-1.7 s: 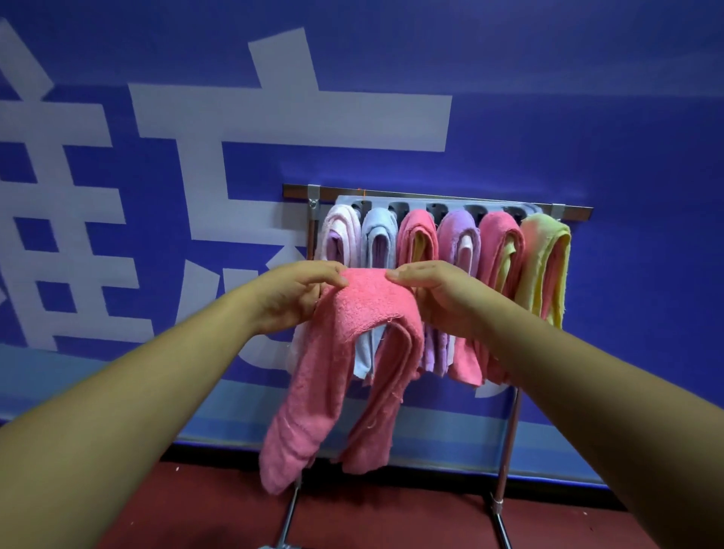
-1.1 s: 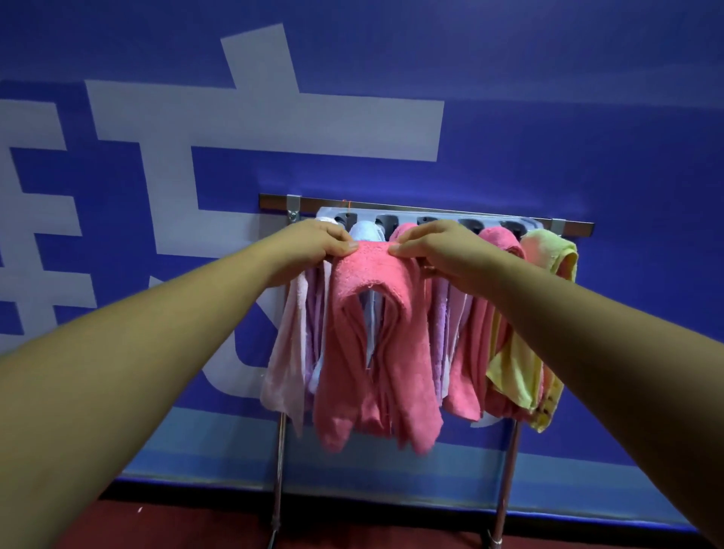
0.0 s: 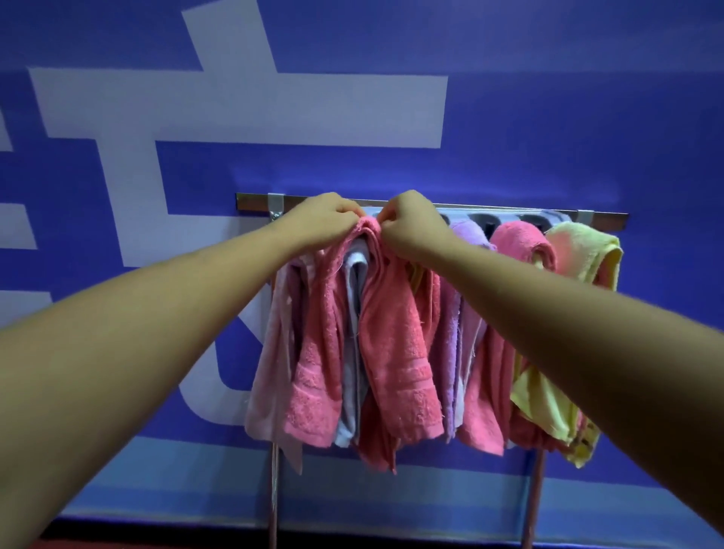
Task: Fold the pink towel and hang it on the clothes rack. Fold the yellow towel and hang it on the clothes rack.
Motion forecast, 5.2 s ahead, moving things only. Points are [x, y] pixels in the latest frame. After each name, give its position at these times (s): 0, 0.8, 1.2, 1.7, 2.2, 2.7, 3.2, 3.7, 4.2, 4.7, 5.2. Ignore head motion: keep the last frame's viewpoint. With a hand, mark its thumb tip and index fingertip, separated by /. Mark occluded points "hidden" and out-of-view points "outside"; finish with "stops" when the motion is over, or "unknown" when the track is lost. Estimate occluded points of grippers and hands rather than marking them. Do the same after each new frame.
pink towel: [385, 323] [379, 333] [379, 332] [376, 330] [378, 338] [372, 332] [365, 340] [359, 344] [385, 462] stops
left hand: [354, 219]/[370, 230] [367, 209]/[380, 231] [348, 208]/[361, 236] [328, 215]/[372, 238] [332, 260]/[369, 271] [381, 344]/[355, 334] [380, 371]/[348, 347] [358, 413]/[337, 377] outside outside outside
right hand: [392, 224]/[390, 239] [396, 239]/[364, 251] [380, 217]/[365, 210] [381, 203]/[347, 215] [380, 210]/[351, 222] [360, 222]/[350, 226] [342, 251]/[367, 228] [363, 374]/[368, 371] outside outside outside

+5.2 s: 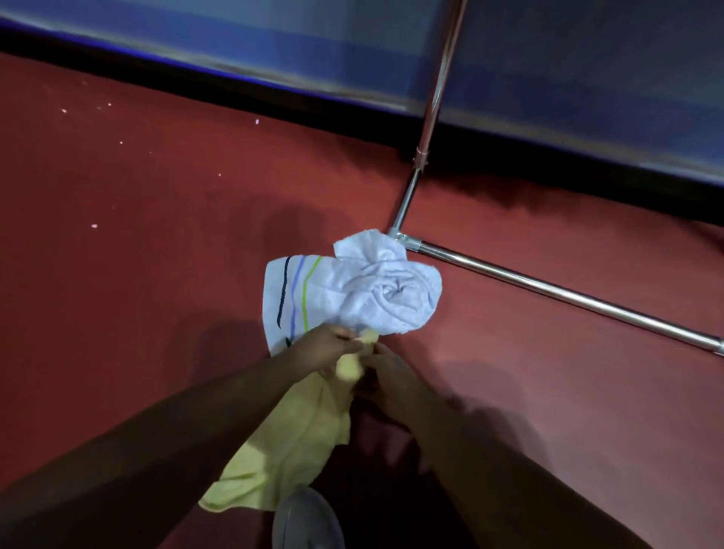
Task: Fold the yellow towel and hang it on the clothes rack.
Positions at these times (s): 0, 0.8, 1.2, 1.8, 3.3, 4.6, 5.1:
left hand: [362, 344]/[359, 348] [600, 277]/[591, 302] unknown
right hand: [358, 367]/[351, 354] [665, 331]/outside unknown

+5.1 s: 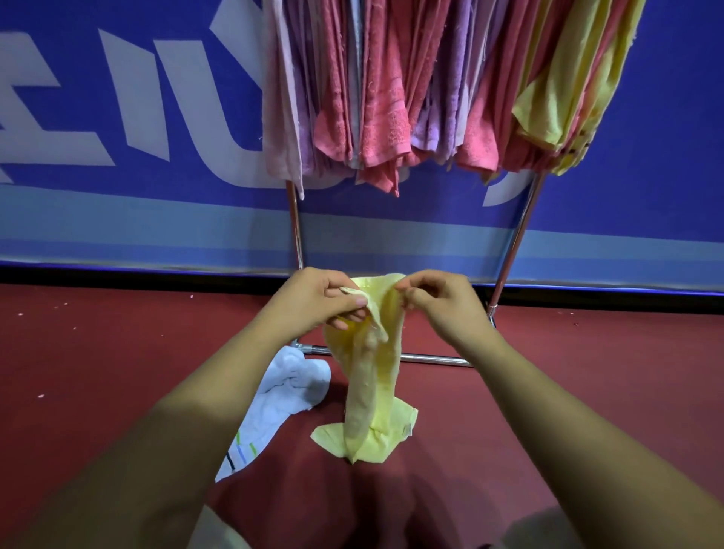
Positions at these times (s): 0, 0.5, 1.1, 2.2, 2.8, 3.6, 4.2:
yellow towel: [369, 374] [364, 371] [367, 359] [432, 254] [461, 274] [436, 285] [415, 276]
left hand: [362, 301]/[363, 302] [353, 298]/[343, 308] [334, 273]/[331, 270] outside outside outside outside
right hand: [410, 293]/[398, 293] [392, 298]/[401, 308] [426, 285]/[430, 287] outside outside outside outside

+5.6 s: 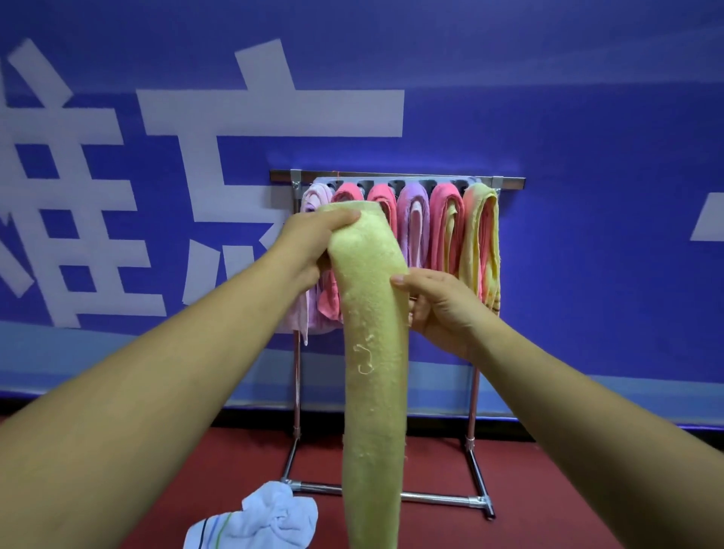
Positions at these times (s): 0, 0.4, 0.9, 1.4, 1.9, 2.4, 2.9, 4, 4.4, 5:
yellow towel: [376, 374] [371, 373] [380, 392] [383, 375] [390, 359] [387, 365] [412, 329] [427, 310] [449, 302] [514, 242]
left hand: [358, 217]/[356, 218] [381, 293]/[386, 300] [377, 261]/[381, 260] [370, 250]/[378, 268] [383, 286]/[387, 282] [378, 261]/[384, 254] [394, 266]/[397, 267] [435, 246]/[433, 255] [460, 233]/[464, 239] [482, 181]/[483, 181]
right hand: [392, 281]/[391, 288] [402, 232]/[399, 233] [408, 247]/[404, 277] [400, 261]/[389, 264] [415, 243]/[416, 252] [406, 270]/[392, 276] [420, 242]/[414, 250] [443, 226]/[432, 242] [478, 230]/[462, 243] [509, 169]/[498, 180]

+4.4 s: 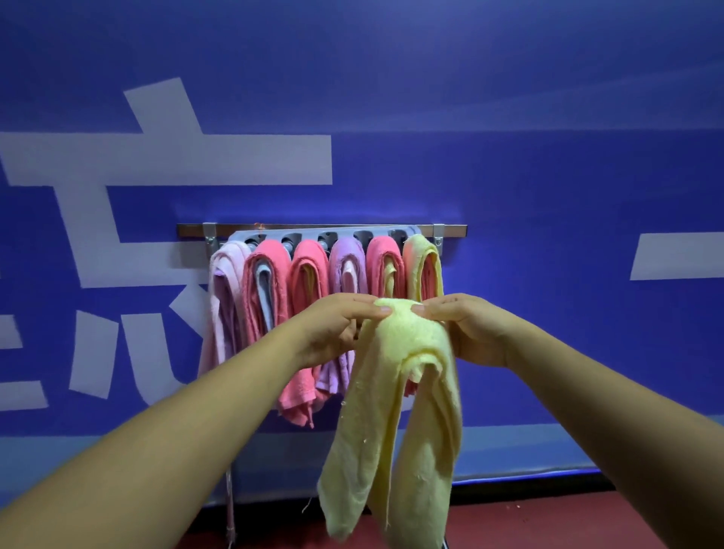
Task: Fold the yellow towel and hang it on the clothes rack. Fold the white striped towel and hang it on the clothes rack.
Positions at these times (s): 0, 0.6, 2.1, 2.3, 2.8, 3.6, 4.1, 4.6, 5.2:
yellow towel: [382, 408] [459, 309] [416, 318] [419, 316] [416, 319] [439, 325] [437, 325] [424, 363] [424, 363]
left hand: [391, 316]/[397, 322] [418, 239]/[419, 239] [426, 237]/[427, 244] [428, 236]/[428, 241] [426, 255]/[433, 262] [421, 285]/[445, 297] [427, 351]/[422, 369] [314, 467]/[312, 466] outside
right hand: [413, 310]/[396, 323] [446, 226]/[435, 239] [453, 230]/[425, 243] [451, 233]/[424, 244] [447, 246]/[427, 262] [455, 281]/[438, 292] [449, 309]/[444, 321] [388, 435]/[401, 440] outside/[271, 548]

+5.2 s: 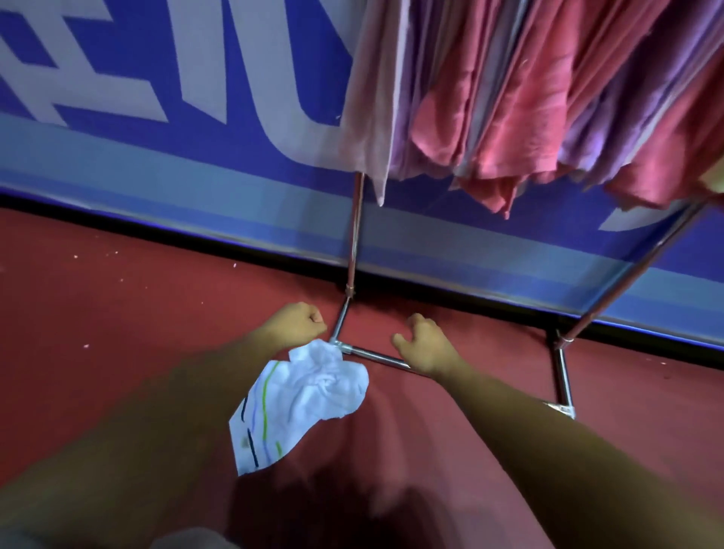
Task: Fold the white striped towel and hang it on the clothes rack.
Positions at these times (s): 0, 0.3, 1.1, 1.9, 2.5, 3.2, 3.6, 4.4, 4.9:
white striped towel: [296, 396] [296, 396] [313, 407] [466, 404] outside [438, 468] [431, 489] [446, 493] [438, 474]
left hand: [320, 328]/[319, 333] [310, 358]/[313, 365] [309, 453]/[312, 446] [454, 333]/[450, 335] [488, 493]/[460, 428] [405, 356]/[417, 344] [425, 373]/[429, 358] [386, 350]/[399, 359] [364, 359]/[346, 382]
right hand: [395, 336]/[409, 330] [370, 364]/[379, 359] [354, 420]/[351, 424] [499, 346]/[492, 332] [525, 412]/[506, 410] [472, 406]/[452, 371] [482, 395]/[476, 373] [535, 355]/[523, 369] [583, 346]/[600, 384]

